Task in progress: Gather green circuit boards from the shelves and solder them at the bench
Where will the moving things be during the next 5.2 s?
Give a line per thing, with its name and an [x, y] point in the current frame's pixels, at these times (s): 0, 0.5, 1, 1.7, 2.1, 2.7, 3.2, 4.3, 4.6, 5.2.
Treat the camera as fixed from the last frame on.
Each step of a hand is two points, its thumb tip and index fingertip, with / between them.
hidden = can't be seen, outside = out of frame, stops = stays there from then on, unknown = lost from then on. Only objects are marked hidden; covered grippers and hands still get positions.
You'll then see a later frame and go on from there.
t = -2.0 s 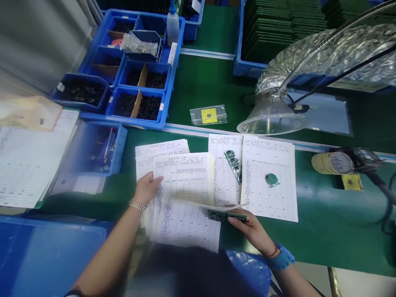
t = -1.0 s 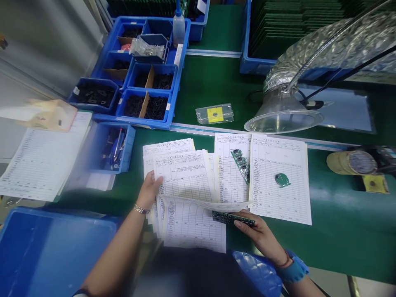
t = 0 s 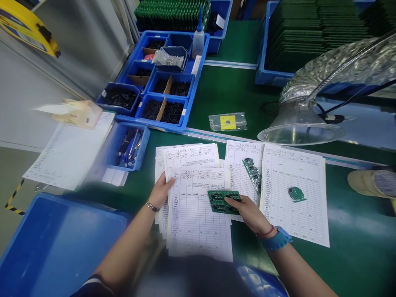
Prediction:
stack of printed paper forms: [196, 206] [197, 207] [189, 211] outside outside outside outside outside outside outside
rectangular green circuit board: [224, 202] [224, 201] [274, 229] hidden hidden hidden hidden hidden hidden hidden
left hand: [174, 178]/[174, 170] [176, 189]/[174, 177] [154, 205]/[154, 186] outside/[130, 254] outside/[130, 285] outside/[122, 278] outside/[121, 268] unknown
right hand: [225, 196]/[220, 196] [225, 195]/[221, 193] [292, 230]/[278, 209] unknown

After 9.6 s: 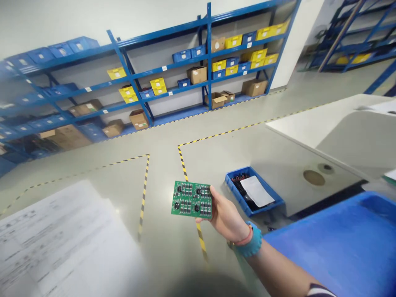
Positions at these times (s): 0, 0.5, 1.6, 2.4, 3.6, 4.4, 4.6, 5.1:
stack of printed paper forms: hidden [146, 146] [220, 93] [250, 74] [269, 59] [260, 63] [257, 65] [255, 65]
rectangular green circuit board: [192, 200] [172, 140] [220, 93] [255, 70] [268, 60] [260, 64] [258, 64] [256, 65]
right hand: [208, 187]/[195, 188] [181, 134]/[174, 137] [224, 89]/[222, 90] [258, 68]/[256, 69] [271, 58]/[270, 61] [262, 63]/[261, 64] [260, 63]/[259, 65] [257, 64]/[258, 65]

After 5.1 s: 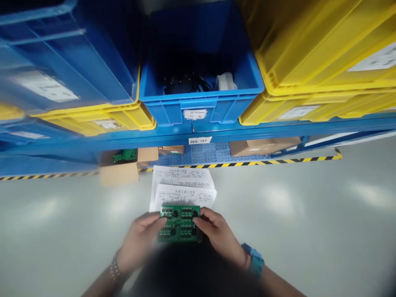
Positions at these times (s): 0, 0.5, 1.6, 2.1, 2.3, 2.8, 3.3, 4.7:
stack of printed paper forms: [183, 198] [176, 193] [183, 225] [182, 233] [181, 232] [176, 239] [171, 246] [195, 270]
rectangular green circuit board: [179, 224] [177, 214] [185, 273] [182, 289] [181, 288] outside outside outside
left hand: [166, 219]/[166, 231] [161, 210]/[157, 224] [150, 272]/[157, 269] [140, 291]/[149, 284] [139, 292]/[145, 286] outside outside outside/[156, 259]
right hand: [195, 218]/[197, 226] [193, 212]/[192, 215] outside/[210, 270] outside/[212, 283] outside/[211, 285] outside/[208, 296] outside outside

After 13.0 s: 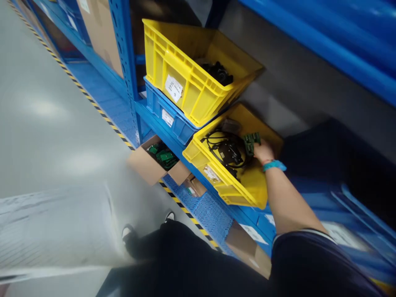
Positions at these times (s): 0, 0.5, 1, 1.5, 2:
stack of printed paper forms: hidden hidden outside [5, 253] outside
squarish green circuit board: [252, 144] [185, 213] [104, 261] [25, 291] [39, 277]
right hand: [252, 141]/[252, 141] [187, 226]/[187, 206] [108, 288]/[115, 247] outside/[39, 271] [32, 284]/[65, 224]

